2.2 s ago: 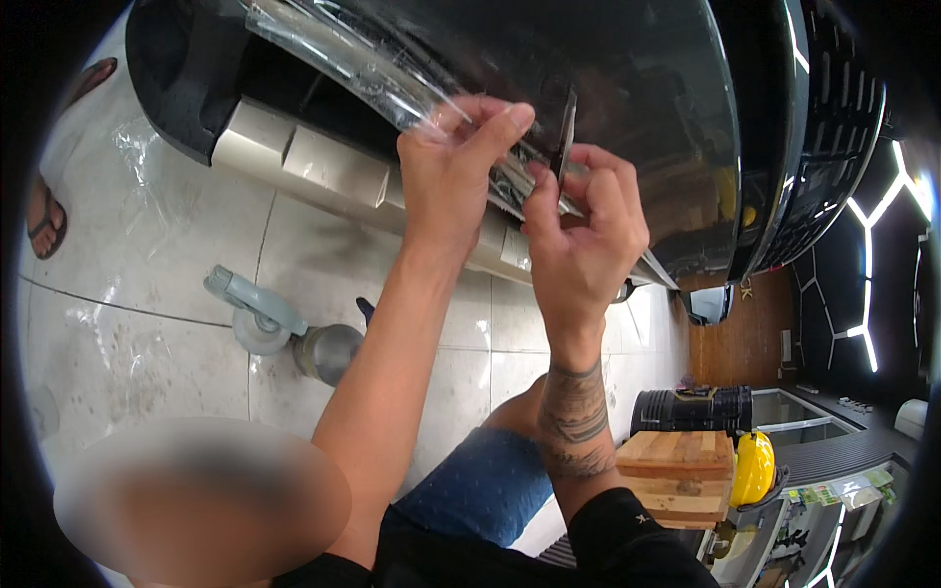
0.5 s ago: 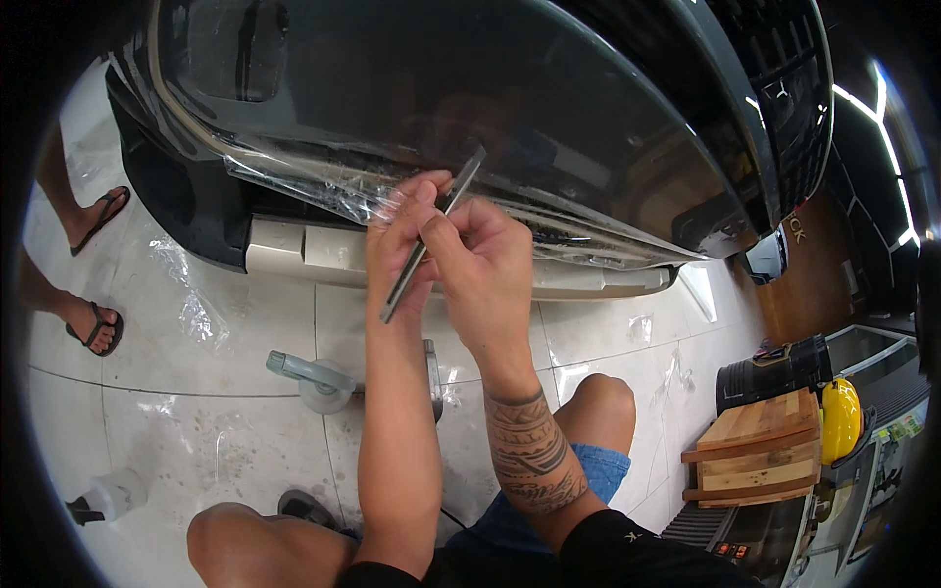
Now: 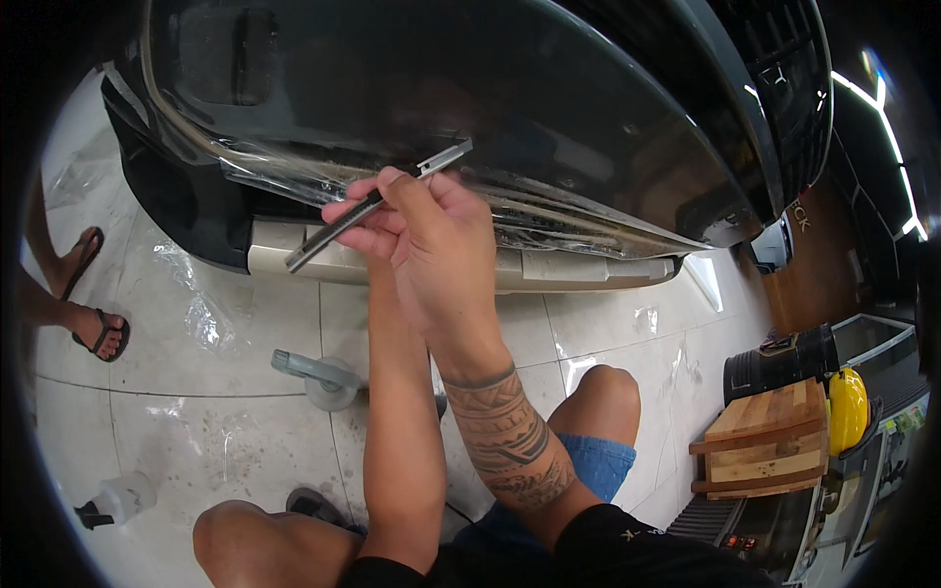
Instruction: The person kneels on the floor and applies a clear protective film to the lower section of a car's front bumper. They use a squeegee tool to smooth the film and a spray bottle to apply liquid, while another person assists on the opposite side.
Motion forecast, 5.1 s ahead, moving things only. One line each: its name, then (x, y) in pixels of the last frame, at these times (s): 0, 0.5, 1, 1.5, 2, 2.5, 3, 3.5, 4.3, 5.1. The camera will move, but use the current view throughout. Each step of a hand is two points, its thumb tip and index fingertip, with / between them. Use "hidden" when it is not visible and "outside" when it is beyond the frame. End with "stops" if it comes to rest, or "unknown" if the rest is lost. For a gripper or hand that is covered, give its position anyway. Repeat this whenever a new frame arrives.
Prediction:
slim metal utility knife: (379, 198) (351, 158) (343, 146) (345, 174) (559, 218) (467, 185) (442, 202) (438, 176) (530, 301) hidden
clear protective film: (331, 188) (487, 224) (485, 218) (481, 213) (459, 211) (376, 195) (365, 200) (367, 195) (460, 211) (435, 220)
left hand: (369, 170)/(400, 147) (320, 160)/(333, 126) (328, 151)/(325, 121) (371, 169)/(387, 144) (422, 188)/(426, 173) (422, 194)/(434, 175) (425, 196)/(434, 174) (426, 189)/(432, 174) (429, 194)/(432, 179) (403, 204)/(411, 189)
right hand: (394, 167)/(373, 182) (397, 130)/(366, 140) (391, 121)/(367, 126) (392, 147)/(366, 149) (571, 216)/(529, 256) (474, 166)/(478, 142) (476, 161)/(478, 156) (462, 168)/(479, 160) (530, 312)/(536, 306) outside

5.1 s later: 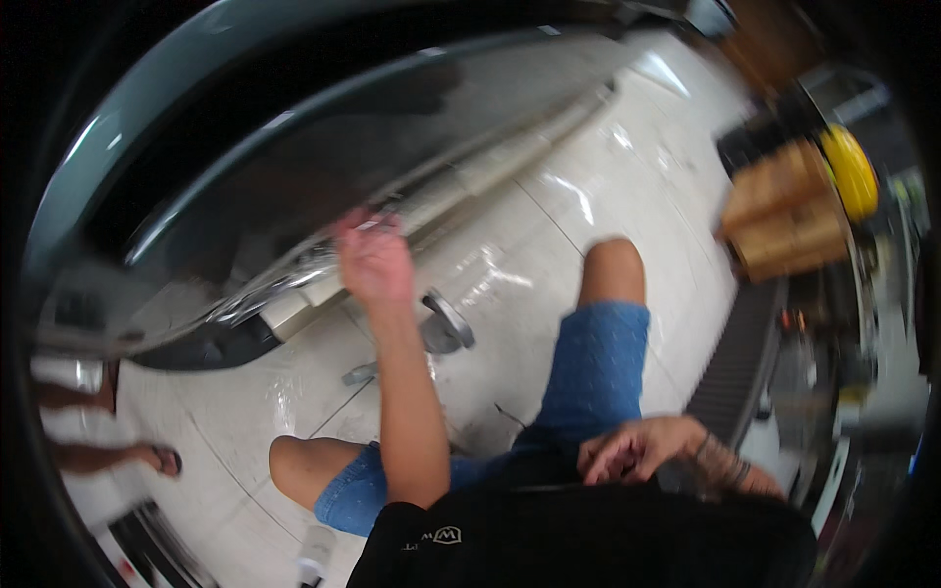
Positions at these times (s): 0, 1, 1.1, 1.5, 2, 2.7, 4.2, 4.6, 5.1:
clear protective film: (375, 228) (381, 219) (387, 223) (392, 208) (378, 220) (395, 220) (398, 217) (398, 221) (386, 213)
gray spray bottle with yellow band: (444, 326) (444, 326) (444, 326) (413, 337) (424, 350) (435, 331) hidden hidden hidden
left hand: (345, 237)/(342, 219) (340, 238)/(341, 227) (331, 246)/(332, 235) (326, 247)/(321, 242) (297, 274)/(306, 263) (308, 268)/(320, 252) (316, 262)/(319, 256) (328, 255)/(322, 248) (317, 239)/(314, 238)
right hand: (626, 489)/(587, 486) (594, 582)/(562, 557) (528, 461)/(498, 444) (423, 355)/(406, 300) (387, 330)/(365, 316) (406, 262)/(382, 255) (365, 240)/(352, 230) (359, 238)/(350, 230) (352, 217)/(344, 210)

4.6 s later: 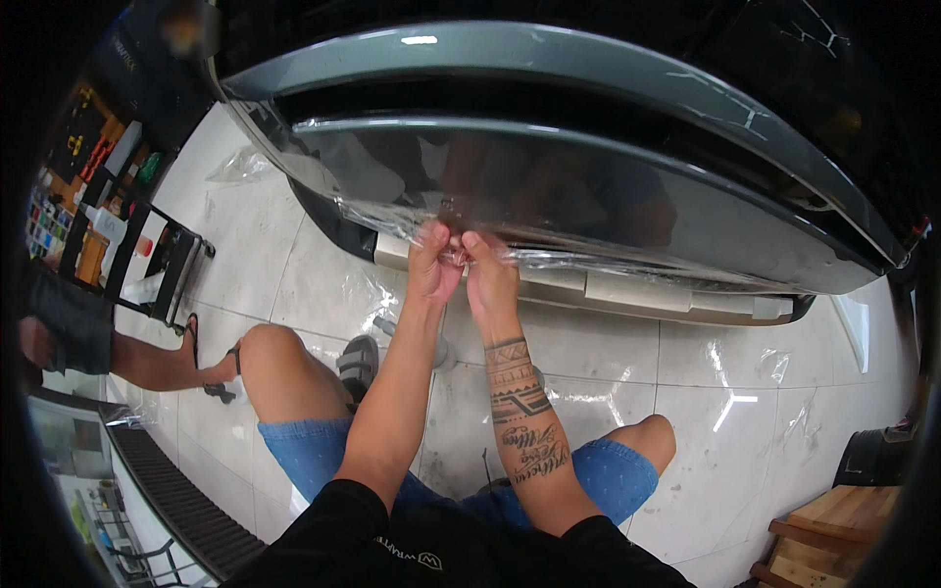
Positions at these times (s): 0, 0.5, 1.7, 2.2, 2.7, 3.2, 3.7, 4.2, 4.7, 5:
clear protective film: (507, 253) (505, 241) (527, 227) (524, 233) (508, 241) (519, 239) (533, 238) stops
black squeegee: hidden hidden hidden hidden hidden hidden (330, 323) (411, 255) (378, 202) (384, 246)
left hand: (440, 229)/(444, 224) (447, 215)/(447, 213) (344, 521)/(346, 514) (331, 499)/(328, 490) (335, 501)/(333, 492) (327, 511)/(321, 495) (330, 335)/(330, 310) (410, 259)/(413, 239) (380, 207)/(380, 180) (385, 244)/(388, 227)
right hand: (469, 238)/(470, 229) (474, 220)/(476, 212) (512, 205)/(516, 206) (490, 216)/(494, 217) (495, 220)/(500, 220) (493, 219)/(500, 218) (485, 213)/(492, 214) (473, 213)/(474, 209) stops

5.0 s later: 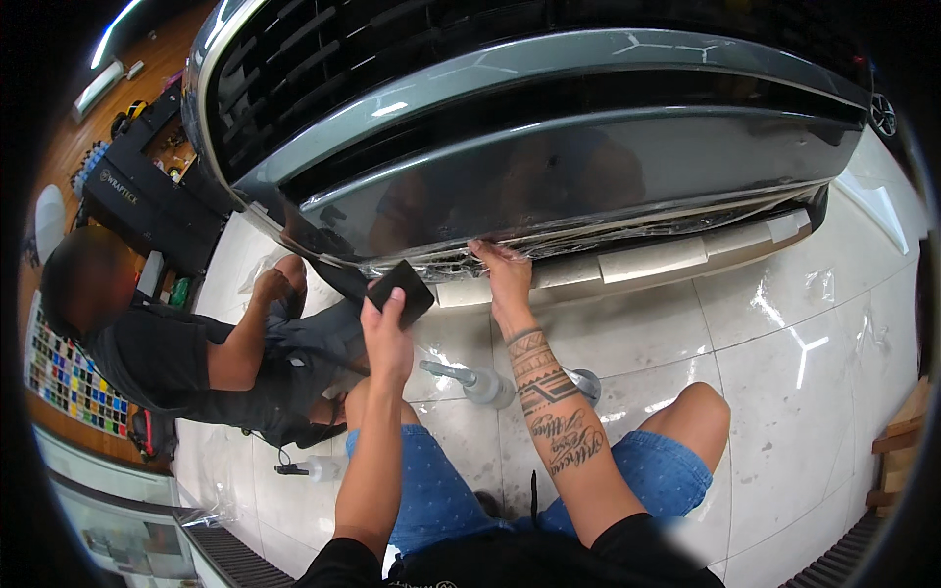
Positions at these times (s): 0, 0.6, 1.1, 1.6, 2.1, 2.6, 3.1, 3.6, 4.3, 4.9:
clear protective film: (532, 247) (531, 247) (533, 245) (581, 229) (554, 236) (541, 240) (534, 244) (527, 245) (529, 247) (542, 246)
black squeegee: (400, 293) (329, 257) (374, 257) (569, 220) (513, 247) (467, 229) (427, 239) (447, 290) (469, 279) (445, 295)
left hand: (400, 290)/(400, 276) (338, 269)/(323, 245) (391, 274)/(383, 247) (570, 228)/(557, 227) (510, 242)/(507, 250) (459, 250)/(487, 218) (436, 270)/(458, 239) (447, 288)/(468, 258) (449, 284)/(467, 244) (435, 286)/(425, 262)
right hand: (471, 244)/(473, 240) (470, 247)/(473, 242) (466, 250)/(471, 243) (482, 249)/(477, 246) (496, 248)/(484, 239) (467, 250)/(467, 242) (463, 248)/(465, 242) (467, 243)/(467, 237) stops

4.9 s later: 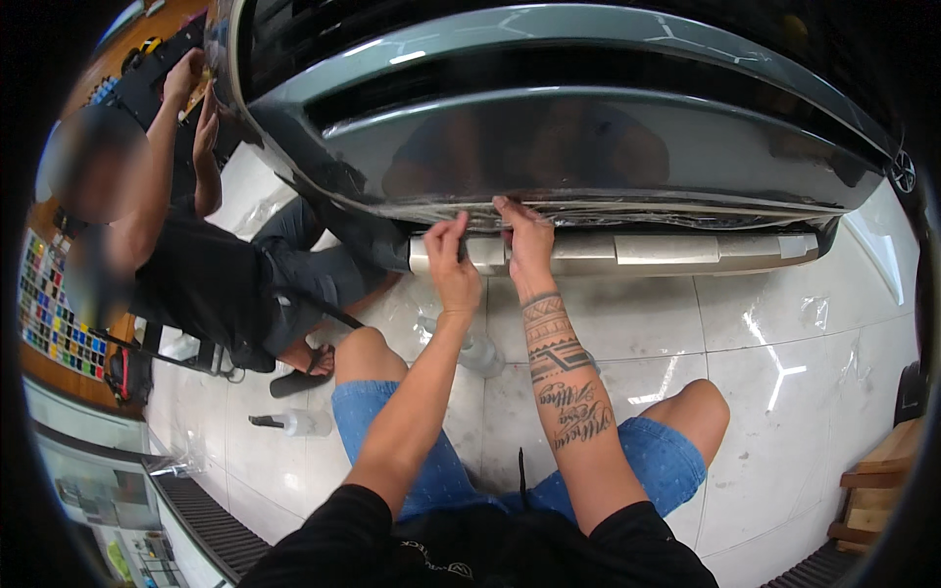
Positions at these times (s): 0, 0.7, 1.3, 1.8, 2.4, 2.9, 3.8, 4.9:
clear protective film: (559, 216) (565, 215) (565, 215) (543, 220) (541, 216) (532, 216) (517, 221) (512, 223)
black squeegee: (460, 247) (551, 290) (584, 245) (509, 245) (570, 218) (527, 228) (581, 278) (456, 238)
left hand: (450, 237)/(445, 210) (529, 320)/(544, 288) (400, 229)/(418, 216) (430, 223)/(448, 218) (448, 219)/(447, 222) (422, 222)/(422, 210) (435, 222)/(445, 201) (412, 229)/(410, 231)
right hand: (497, 200)/(498, 200) (540, 281)/(547, 261) (577, 248)/(583, 225) (521, 250)/(521, 214) (525, 234)/(536, 207) (545, 236)/(550, 210) (571, 286)/(570, 255) (457, 246)/(458, 212)

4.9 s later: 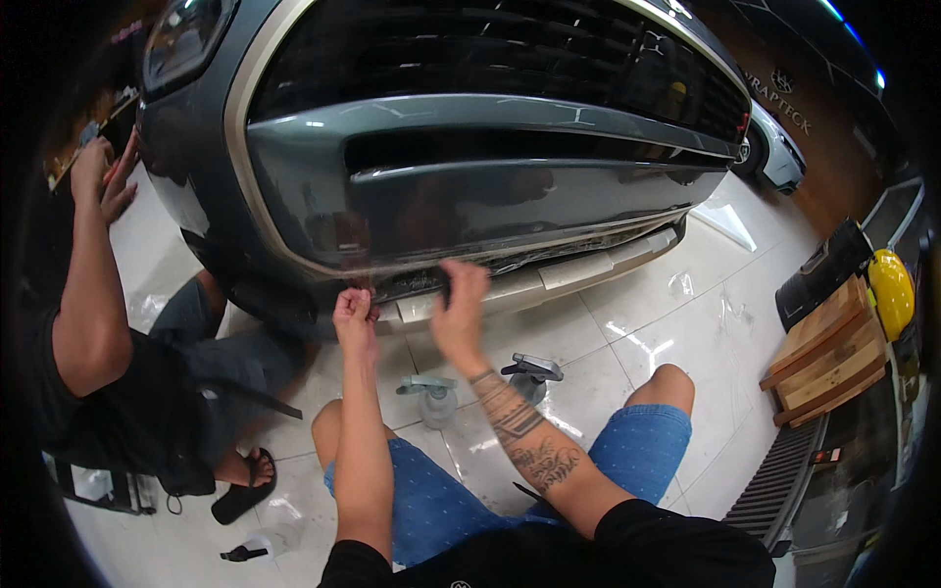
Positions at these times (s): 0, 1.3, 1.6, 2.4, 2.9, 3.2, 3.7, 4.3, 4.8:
black squeegee: (444, 285) (391, 270) (447, 248) (375, 283) (421, 272) (366, 316) (362, 264) (348, 306) (421, 269)
left hand: (369, 289)/(366, 291) (363, 313)/(356, 302) (343, 336)/(341, 328) (361, 332)/(363, 328) (338, 355)/(341, 351) (353, 347)/(344, 329) (360, 284)/(355, 284) (355, 300)/(350, 282) (426, 275)/(432, 253)
right hand: (442, 294)/(448, 260) (405, 287)/(400, 254) (436, 271)/(437, 239) (382, 270)/(391, 261) (395, 262)/(399, 266) (363, 323)/(374, 310) (519, 390)/(511, 377) (554, 403)/(548, 385) (568, 398)/(563, 379)

